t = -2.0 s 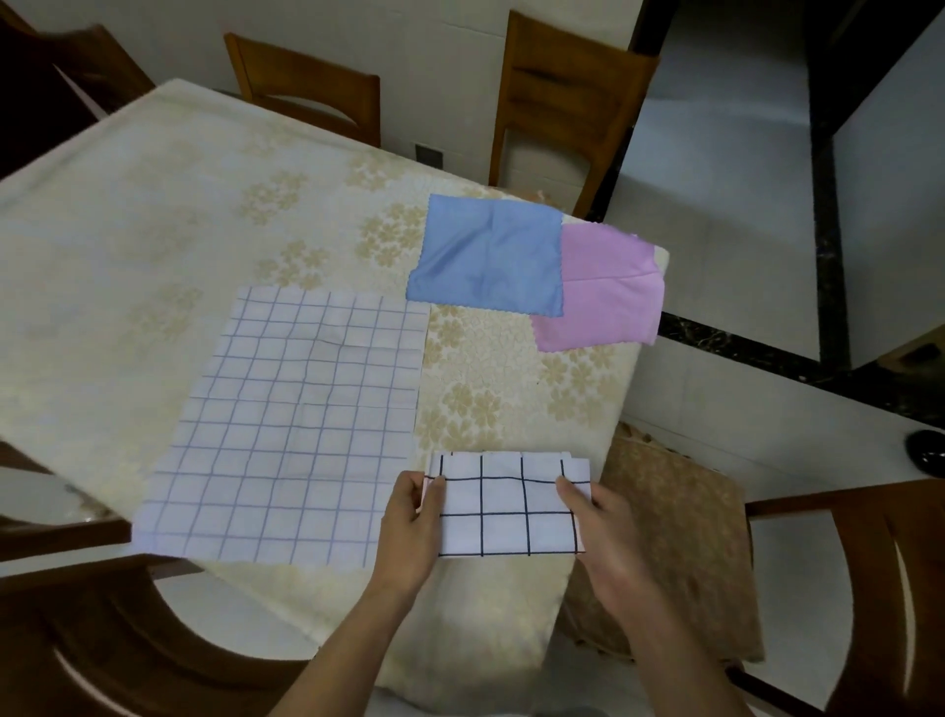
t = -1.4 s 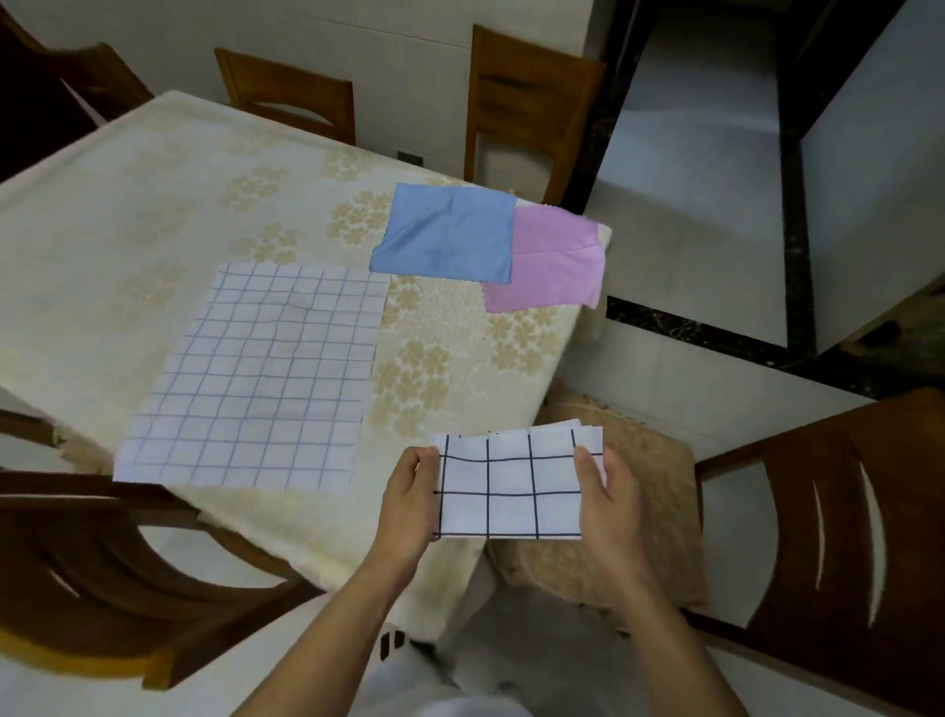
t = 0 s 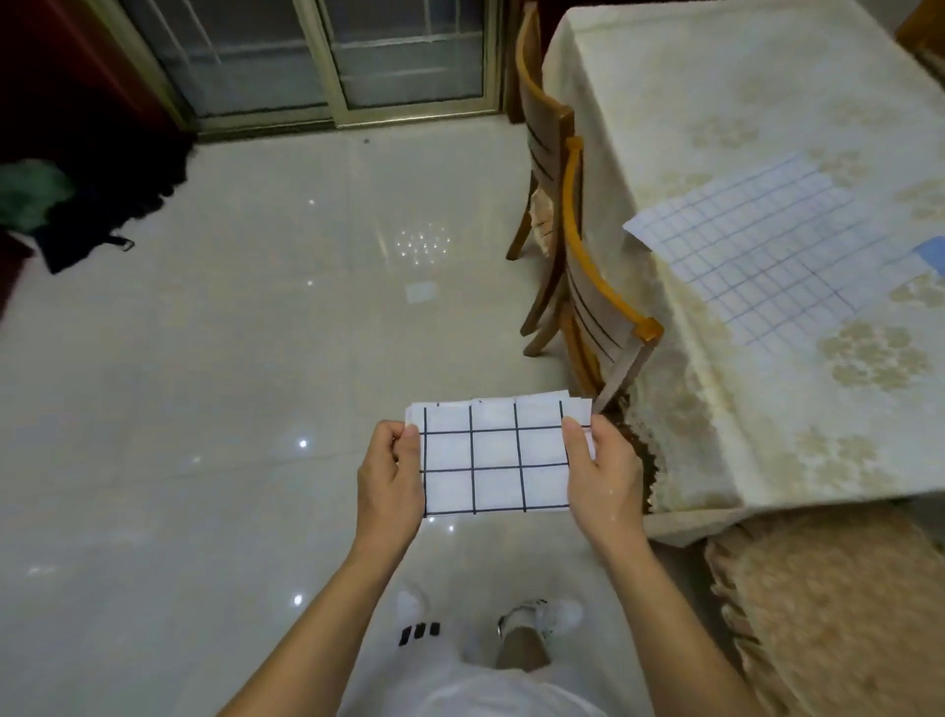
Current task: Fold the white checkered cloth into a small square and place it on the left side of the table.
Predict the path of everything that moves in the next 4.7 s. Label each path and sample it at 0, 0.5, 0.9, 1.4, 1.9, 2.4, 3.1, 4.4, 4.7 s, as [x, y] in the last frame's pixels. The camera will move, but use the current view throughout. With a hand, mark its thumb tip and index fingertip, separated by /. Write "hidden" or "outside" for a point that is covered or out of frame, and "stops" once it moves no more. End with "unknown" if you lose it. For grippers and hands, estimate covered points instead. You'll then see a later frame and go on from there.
white checkered cloth: [496, 454] [305, 482] [261, 447] [333, 300] [389, 204] [383, 135] [349, 33] outside outside
left hand: [407, 427]/[417, 451] [204, 470]/[214, 495] [156, 444]/[171, 463] [249, 285]/[259, 305] [319, 189]/[331, 207] [324, 117]/[331, 133] [300, 19]/[304, 27] outside outside
right hand: [570, 419]/[558, 426] [368, 438]/[366, 459] [317, 397]/[319, 413] [383, 258]/[383, 275] [434, 163]/[433, 184] [423, 102]/[420, 120] [385, 9]/[383, 25] outside outside

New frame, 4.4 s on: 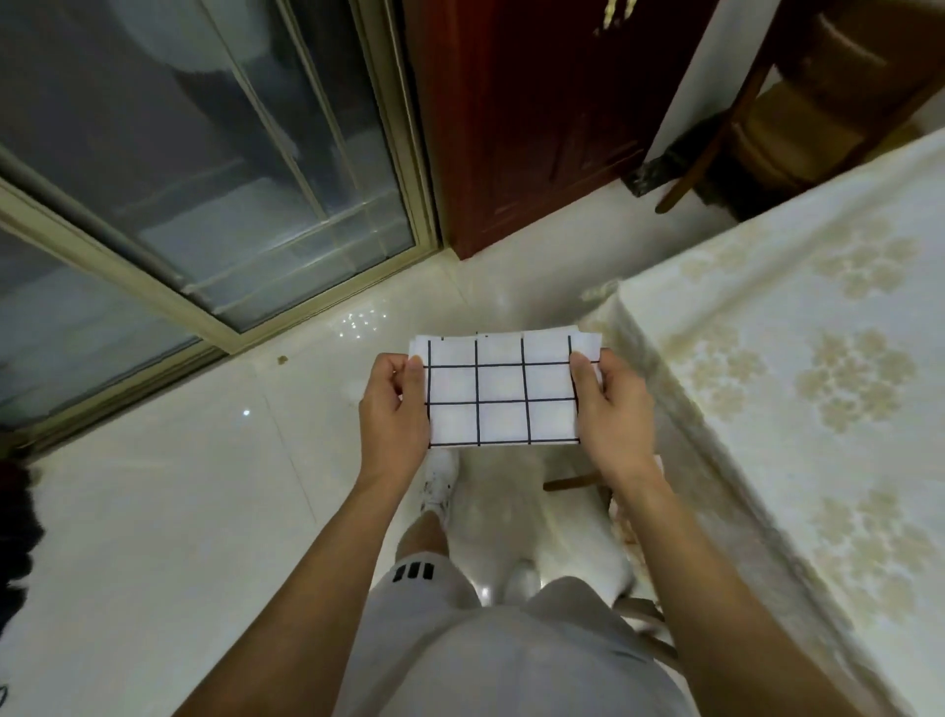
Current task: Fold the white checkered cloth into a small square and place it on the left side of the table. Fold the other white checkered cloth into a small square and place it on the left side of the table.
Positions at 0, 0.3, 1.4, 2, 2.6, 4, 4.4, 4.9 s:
white checkered cloth: [502, 389] [536, 277] [788, 300] [860, 309] [809, 315] [802, 330] [802, 330] hidden
left hand: [413, 359]/[422, 376] [465, 252]/[470, 267] [712, 257]/[704, 270] [766, 268]/[753, 282] [754, 282]/[743, 284] outside outside outside
right hand: [579, 356]/[568, 374] [618, 291]/[605, 317] [851, 368]/[819, 396] [898, 377]/[878, 395] [839, 383]/[823, 398] outside outside outside

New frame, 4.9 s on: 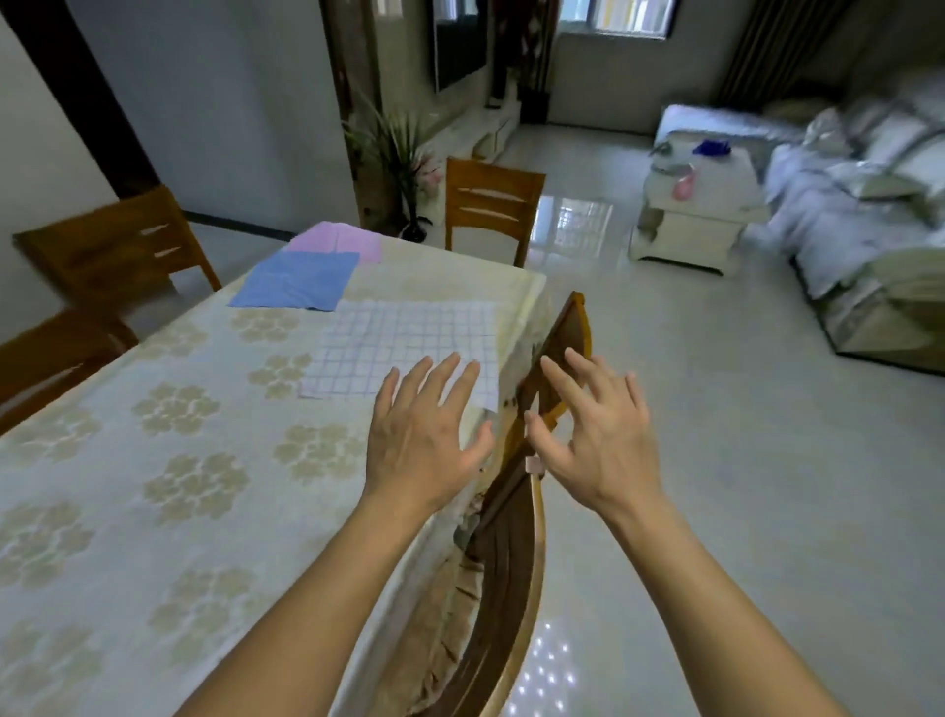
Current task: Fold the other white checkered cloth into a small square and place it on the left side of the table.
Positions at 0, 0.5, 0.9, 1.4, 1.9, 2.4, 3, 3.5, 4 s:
left hand: [483, 421]/[467, 367] [741, 419]/[714, 362] [840, 428]/[811, 372] [782, 359]/[763, 319] [737, 271]/[722, 247] [734, 236]/[720, 219] [681, 205]/[661, 196] [586, 230]/[558, 228] [500, 251]/[473, 252]
right hand: [534, 413]/[550, 364] [810, 435]/[818, 385] [927, 441]/[928, 393] [845, 362]/[846, 331] [779, 274]/[782, 257] [764, 234]/[764, 224] [702, 202]/[691, 195] [594, 215]/[576, 207] [507, 223]/[486, 217]

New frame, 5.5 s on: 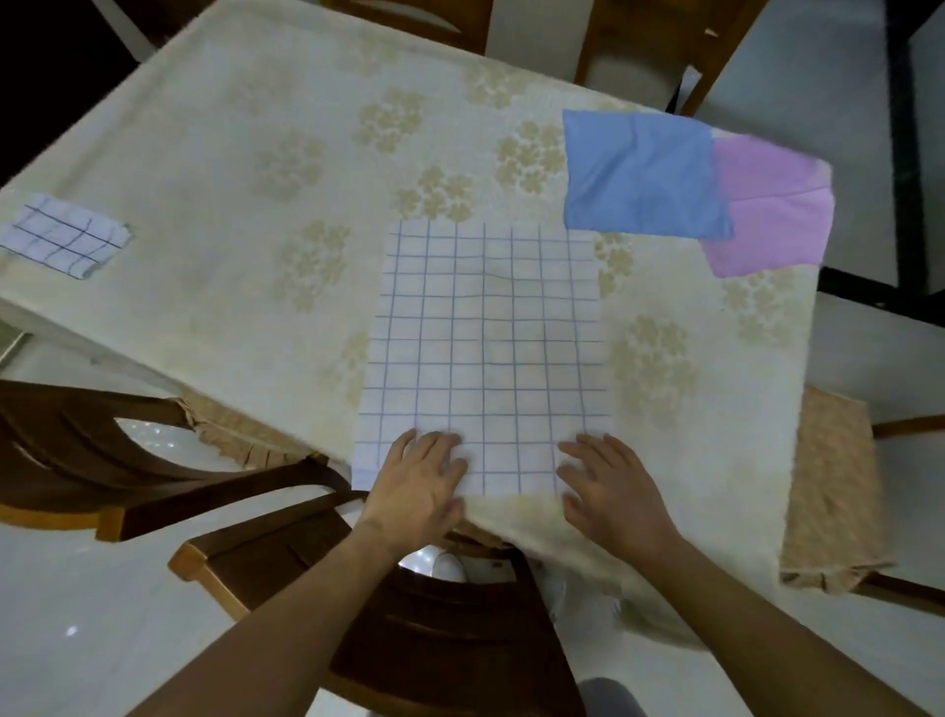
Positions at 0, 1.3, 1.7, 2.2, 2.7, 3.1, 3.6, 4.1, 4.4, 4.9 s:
white checkered cloth: [486, 355] [483, 347] [504, 365] [526, 455] [541, 499] [541, 476] [522, 459] [507, 457] stops
left hand: [456, 512]/[457, 472] [459, 491]/[455, 454] [419, 525]/[411, 495] [452, 663]/[445, 640] [470, 668]/[461, 671] [418, 528]/[413, 529] [403, 413]/[401, 410] [392, 406]/[386, 403] [404, 405]/[391, 377] [480, 424]/[455, 379]
right hand: [574, 504]/[569, 482] [552, 475]/[554, 475] [611, 505]/[611, 503] [723, 592]/[729, 601] [781, 580]/[788, 579] [688, 420]/[692, 423] [598, 352]/[597, 348] [579, 353]/[572, 349] [554, 361]/[547, 344] [521, 400]/[536, 352]

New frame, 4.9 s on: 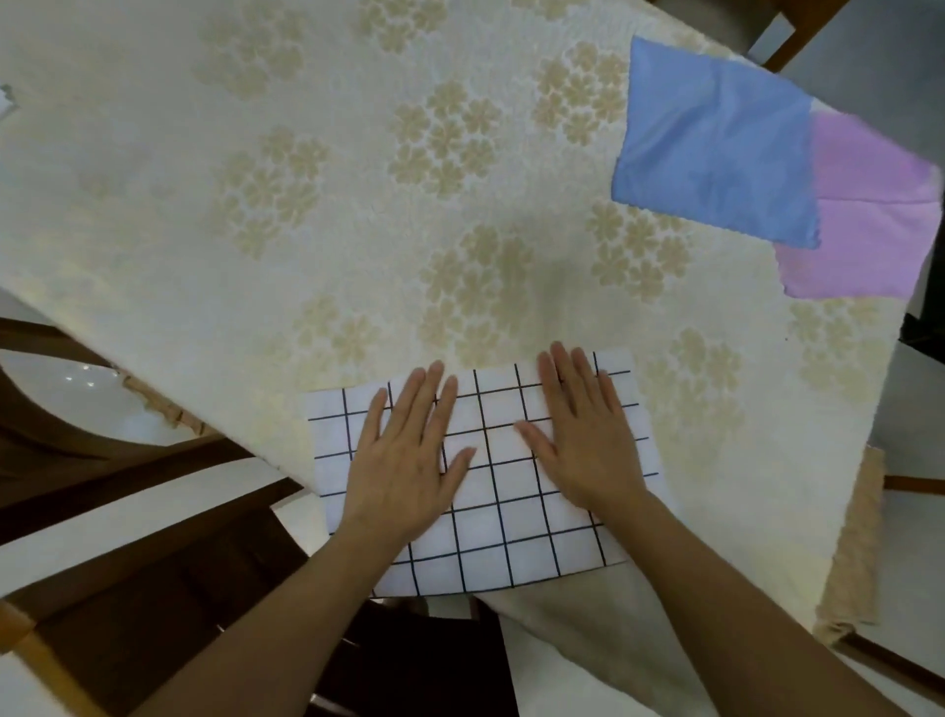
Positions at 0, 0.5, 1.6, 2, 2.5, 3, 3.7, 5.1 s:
white checkered cloth: [490, 473] [494, 470] [504, 496] [500, 481] [522, 470] [527, 466] [551, 435] [719, 454]
left hand: [466, 447]/[442, 381] [499, 518]/[477, 444] [603, 396]/[637, 394] [595, 408]/[639, 389] [631, 413]/[657, 396] [631, 411]/[644, 407] [665, 352]/[671, 346] [642, 408]/[656, 404]
right hand: [524, 420]/[552, 359] [506, 497]/[536, 430] [674, 536]/[700, 533] [661, 529]/[683, 523] [664, 520]/[683, 515] [659, 508]/[684, 497] [697, 463]/[707, 465] [758, 546]/[766, 550]

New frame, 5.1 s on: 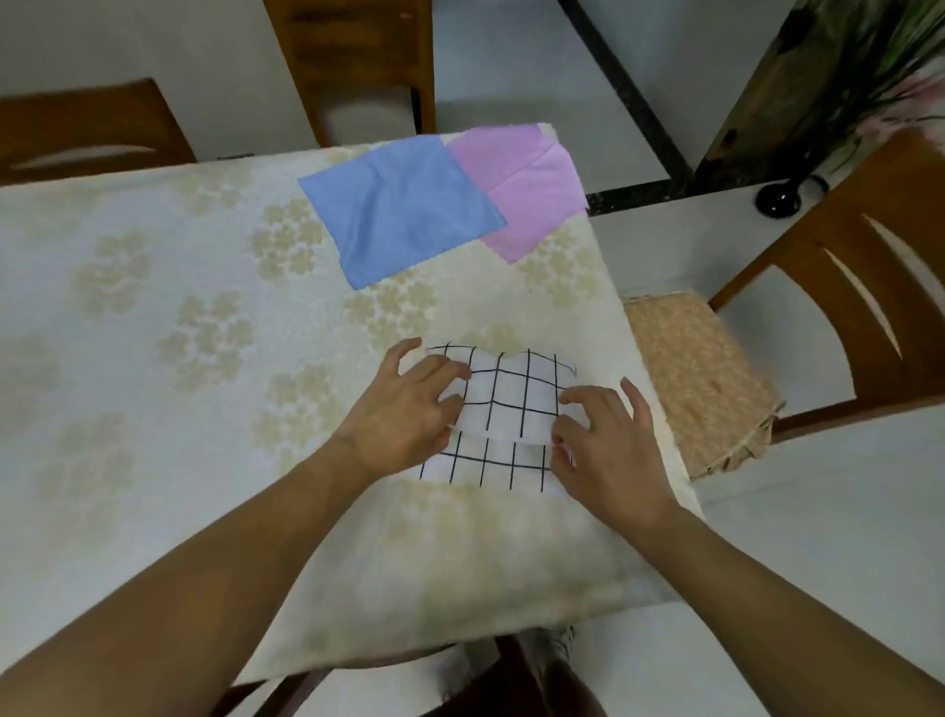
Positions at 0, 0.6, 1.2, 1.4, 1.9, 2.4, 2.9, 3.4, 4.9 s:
white checkered cloth: [499, 414] [491, 435] [493, 435] [492, 437] [488, 440] [485, 441] [491, 436] [492, 430] [491, 452]
left hand: [435, 424]/[439, 416] [438, 475]/[438, 477] [443, 384]/[442, 373] [440, 369]/[444, 358] [424, 375]/[426, 365] [423, 380]/[421, 375] [423, 372]/[421, 361] [453, 471]/[452, 450] [450, 518]/[439, 505]
right hand: [568, 449]/[569, 449] [561, 501]/[563, 493] [574, 403]/[579, 393] [580, 383]/[570, 364] [570, 387]/[559, 373] [559, 379]/[554, 375] [585, 376]/[577, 362] [551, 471]/[554, 461] [570, 502]/[576, 506]

